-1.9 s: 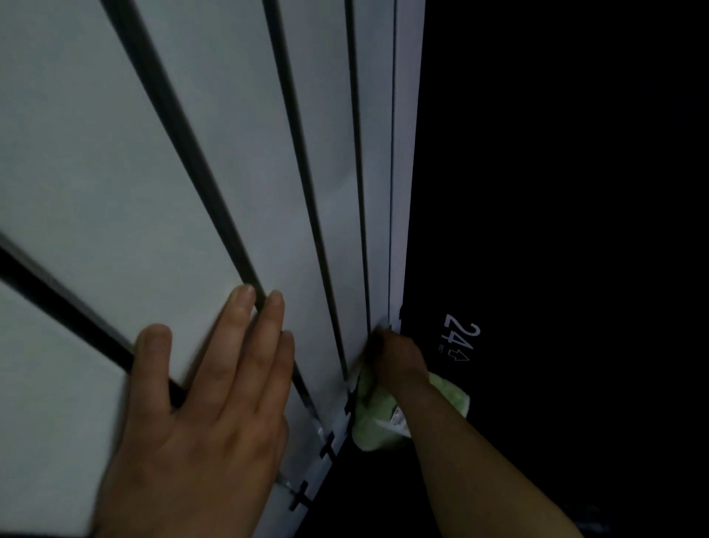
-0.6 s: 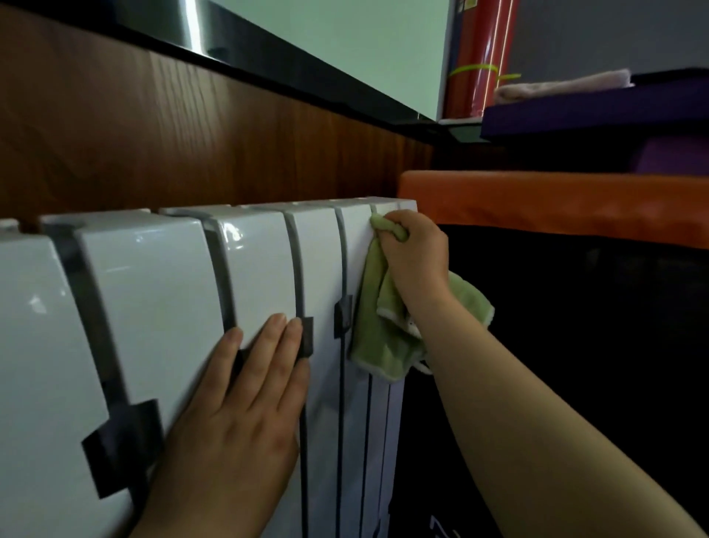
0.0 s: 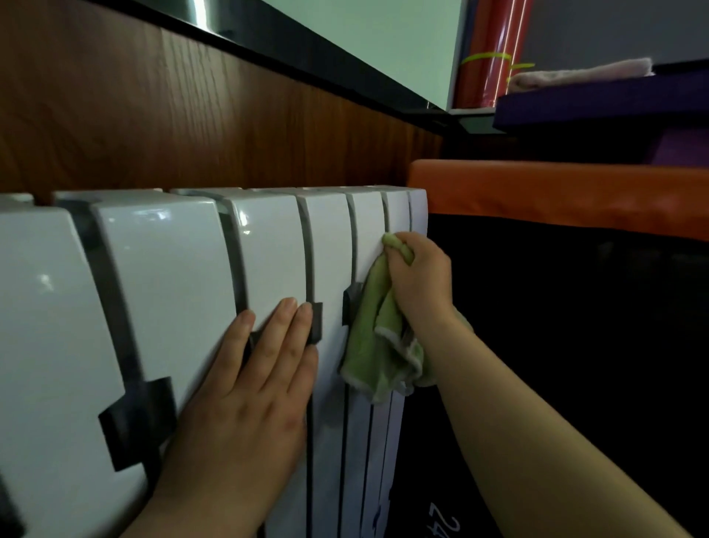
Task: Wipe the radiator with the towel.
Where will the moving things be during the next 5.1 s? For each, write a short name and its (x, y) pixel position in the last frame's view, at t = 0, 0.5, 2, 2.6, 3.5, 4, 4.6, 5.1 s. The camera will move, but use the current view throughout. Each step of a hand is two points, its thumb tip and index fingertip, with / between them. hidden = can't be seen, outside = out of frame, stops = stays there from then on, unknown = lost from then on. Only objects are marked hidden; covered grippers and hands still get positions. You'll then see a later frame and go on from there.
green towel: (382, 333) (388, 381) (408, 469) (379, 369) (462, 340) (383, 408) (371, 387) (373, 287)
left hand: (309, 371)/(296, 335) (301, 393)/(292, 342) (360, 361)/(338, 325) (301, 385)/(288, 356) (308, 379)/(289, 350) (307, 380)/(289, 346) (312, 381)/(291, 358) (307, 381)/(310, 319)
right hand: (392, 236)/(384, 233) (394, 300)/(387, 295) (332, 363)/(330, 358) (349, 277)/(346, 281) (369, 319)/(350, 312) (357, 325)/(337, 316) (366, 264)/(362, 268) (359, 161)/(363, 168)

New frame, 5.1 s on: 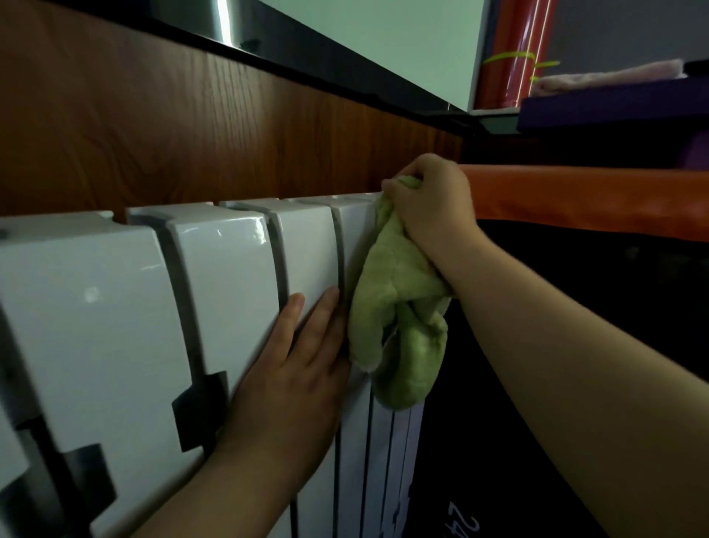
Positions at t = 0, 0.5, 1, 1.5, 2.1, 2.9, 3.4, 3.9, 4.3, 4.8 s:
green towel: (399, 291) (394, 349) (389, 367) (386, 360) (380, 408) (397, 458) (355, 468) (365, 443) (366, 465) (378, 456)
left hand: (339, 378)/(341, 320) (344, 366)/(333, 339) (325, 367)/(307, 332) (323, 367)/(309, 323) (324, 365)/(304, 324) (325, 377)/(302, 341) stops
right hand: (387, 172)/(391, 179) (384, 257)/(385, 251) (385, 264)/(380, 257) (384, 270)/(378, 254) (382, 323)/(377, 306) (378, 349)/(377, 346) (370, 389)/(370, 372) (378, 352)/(376, 350) (378, 389)/(373, 366) (377, 361)/(385, 346)

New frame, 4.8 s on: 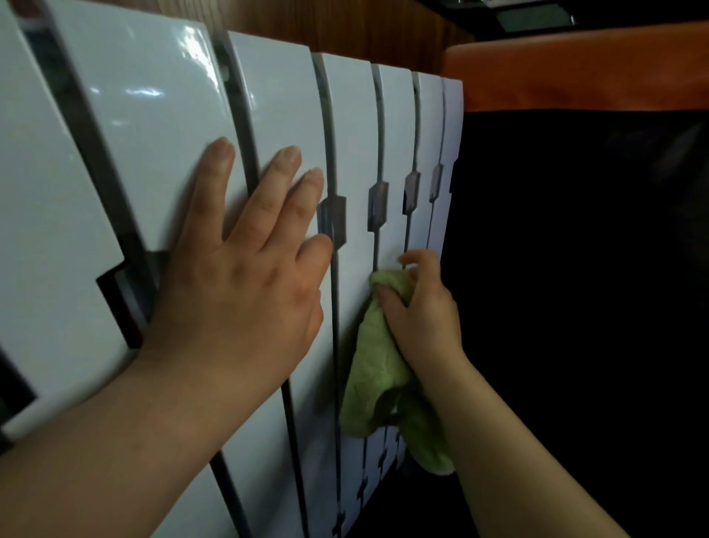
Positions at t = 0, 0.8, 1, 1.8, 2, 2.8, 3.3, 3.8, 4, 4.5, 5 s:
green towel: (380, 372) (370, 415) (362, 451) (363, 532) (364, 534) (363, 311) (327, 365) (349, 332) (332, 369) (478, 256) (383, 353)
left hand: (311, 276)/(287, 243) (314, 448)/(312, 401) (296, 465)/(308, 403) (315, 461)/(312, 395) (320, 457)/(318, 394) (308, 410)/(306, 385) (252, 374)/(266, 341) (248, 380)/(245, 349) (251, 383)/(249, 343) (250, 385)/(258, 343) (238, 386)/(248, 361)
right hand: (378, 275)/(387, 258) (380, 338)/(377, 321) (376, 391)/(373, 376) (375, 468)/(367, 452) (374, 457)/(367, 433) (376, 211)/(394, 200) (296, 244)/(309, 246) (340, 258)/(321, 241) (330, 228)/(311, 229) (366, 254)/(330, 235) (338, 241)/(317, 236)

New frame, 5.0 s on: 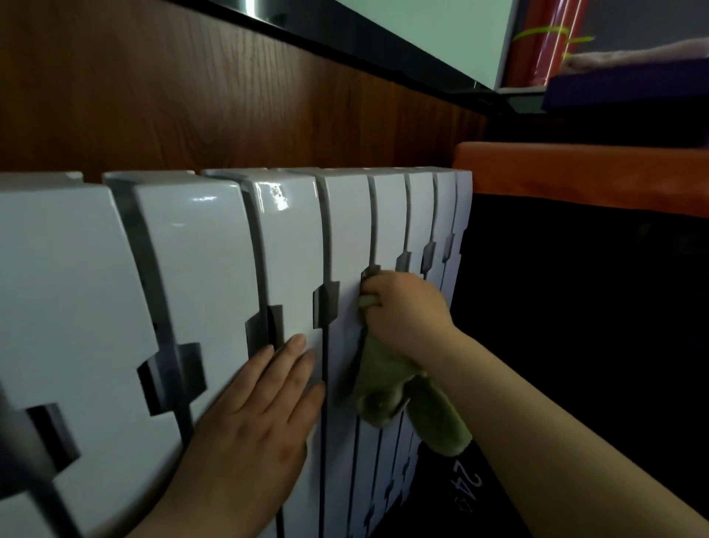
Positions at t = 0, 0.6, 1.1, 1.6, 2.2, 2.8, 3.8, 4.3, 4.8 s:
green towel: (399, 383) (401, 277) (405, 292) (390, 299) (366, 382) (363, 433) outside outside outside
left hand: (306, 394)/(302, 380) (293, 399)/(318, 351) (303, 375)/(314, 353) (301, 391)/(317, 356) (300, 384)/(302, 354) (301, 390)/(297, 354) (305, 529)/(318, 478) (297, 524)/(302, 475) (295, 521)/(300, 471)
right hand: (370, 296)/(354, 289) (407, 160)/(414, 158) (370, 185)/(379, 190) (369, 179)/(371, 184) (367, 290)/(363, 281) (368, 335)/(369, 333) (355, 490)/(353, 468) (351, 537)/(346, 525) outside

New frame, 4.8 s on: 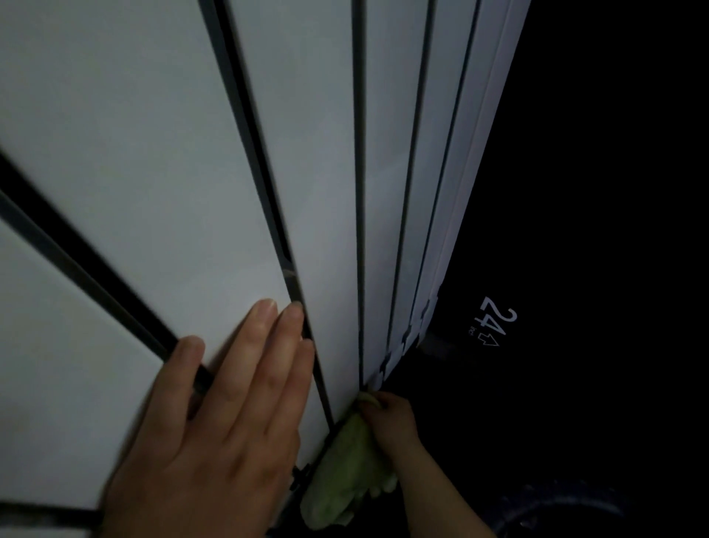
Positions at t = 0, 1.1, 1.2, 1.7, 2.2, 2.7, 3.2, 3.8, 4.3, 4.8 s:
green towel: (350, 466) (347, 471) (346, 465) (408, 450) (318, 328) hidden (355, 118) hidden hidden hidden
left hand: (270, 400)/(270, 329) (267, 396)/(265, 325) (268, 393)/(264, 322) (296, 413)/(300, 349) unknown
right hand: (359, 401)/(355, 400) (356, 403)/(358, 390) (359, 403)/(350, 396) (407, 366)/(405, 352) (363, 103)/(343, 98) unknown

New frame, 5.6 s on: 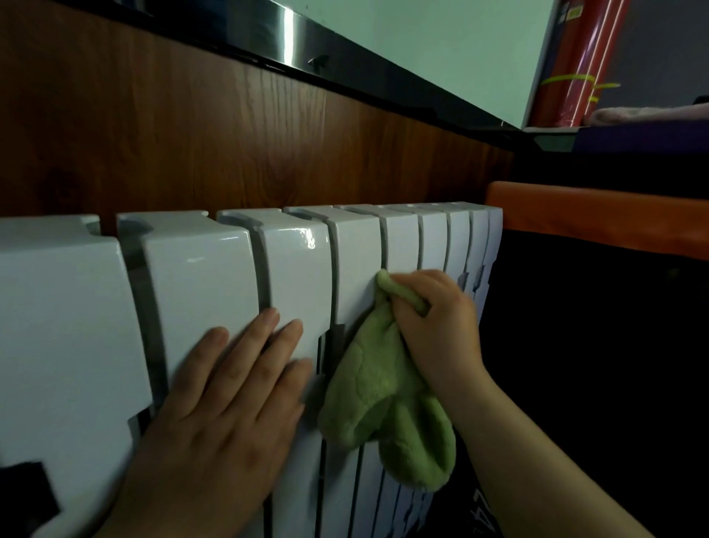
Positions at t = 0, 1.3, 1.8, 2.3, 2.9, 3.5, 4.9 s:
green towel: (384, 386) (354, 478) (356, 462) (351, 487) (345, 522) (345, 533) outside
left hand: (290, 389)/(285, 342) (319, 456)/(319, 421) (313, 453)/(312, 421) (313, 472)/(314, 437) (314, 492)/(315, 459) (317, 486)/(316, 458) outside/(321, 533)
right hand: (392, 284)/(382, 265) (368, 387)/(368, 384) (379, 376)/(377, 357) (373, 375)/(372, 373) (364, 423)/(366, 428) (357, 423)/(364, 423) outside

